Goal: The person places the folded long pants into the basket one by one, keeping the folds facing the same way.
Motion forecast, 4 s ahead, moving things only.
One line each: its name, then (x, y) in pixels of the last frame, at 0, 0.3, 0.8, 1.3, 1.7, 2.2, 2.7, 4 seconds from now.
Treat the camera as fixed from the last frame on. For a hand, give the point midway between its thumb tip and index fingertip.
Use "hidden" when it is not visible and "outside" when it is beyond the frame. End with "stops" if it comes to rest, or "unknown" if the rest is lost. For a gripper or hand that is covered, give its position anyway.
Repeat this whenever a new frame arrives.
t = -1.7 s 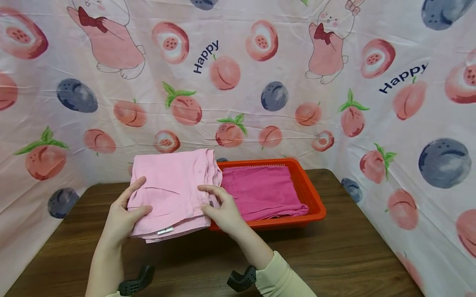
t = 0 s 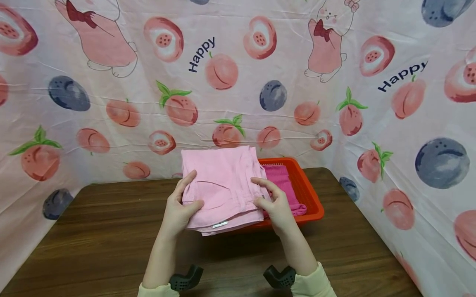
folded light pink pants: (222, 187) (224, 188) (226, 191) (230, 198) (231, 200) (232, 196) (240, 184) (245, 184)
left hand: (193, 186) (195, 188) (197, 189) (199, 193) (200, 193) (192, 187) (178, 180) (203, 184)
right hand: (243, 188) (247, 187) (253, 183) (256, 178) (250, 185) (254, 184) (264, 177) (254, 186)

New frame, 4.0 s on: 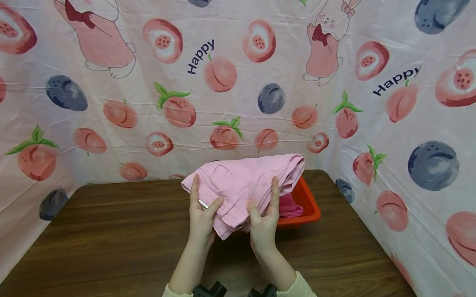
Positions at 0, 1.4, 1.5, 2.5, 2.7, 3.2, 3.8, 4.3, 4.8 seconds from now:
folded light pink pants: (244, 186) (243, 197) (244, 198) (251, 195) (249, 190) (251, 180) (252, 177) stops
left hand: (202, 186) (194, 187) (194, 187) (203, 179) (200, 175) (197, 175) (205, 176) (206, 167) (209, 165)
right hand: (253, 188) (287, 171) (285, 170) (274, 184) (276, 180) (280, 168) (277, 161) (275, 166) (278, 170)

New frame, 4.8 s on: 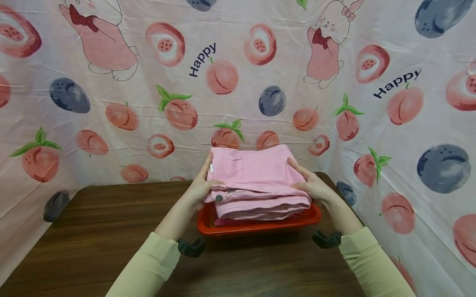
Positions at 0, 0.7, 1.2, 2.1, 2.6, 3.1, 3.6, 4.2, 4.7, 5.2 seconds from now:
folded light pink pants: (257, 178) (254, 185) (254, 185) (256, 189) stops
left hand: (211, 167) (209, 175) (211, 176) (216, 180) (216, 182) (222, 187) (223, 192) (226, 195) (227, 185) (231, 189)
right hand: (280, 172) (275, 179) (275, 179) (278, 187) (277, 186) (277, 192) (275, 196) (272, 199) (271, 187) (264, 181)

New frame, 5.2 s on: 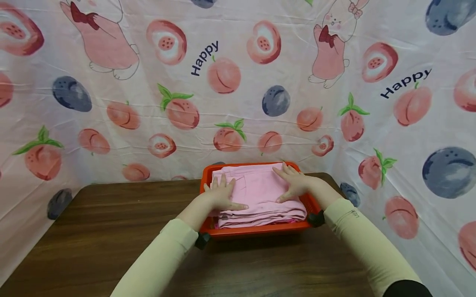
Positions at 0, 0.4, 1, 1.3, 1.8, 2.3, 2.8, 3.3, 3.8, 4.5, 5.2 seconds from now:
right hand: (266, 184) (265, 186) (266, 189) (261, 200) (260, 205) (261, 199) (261, 200) (261, 199) (261, 196) (266, 195) (267, 198)

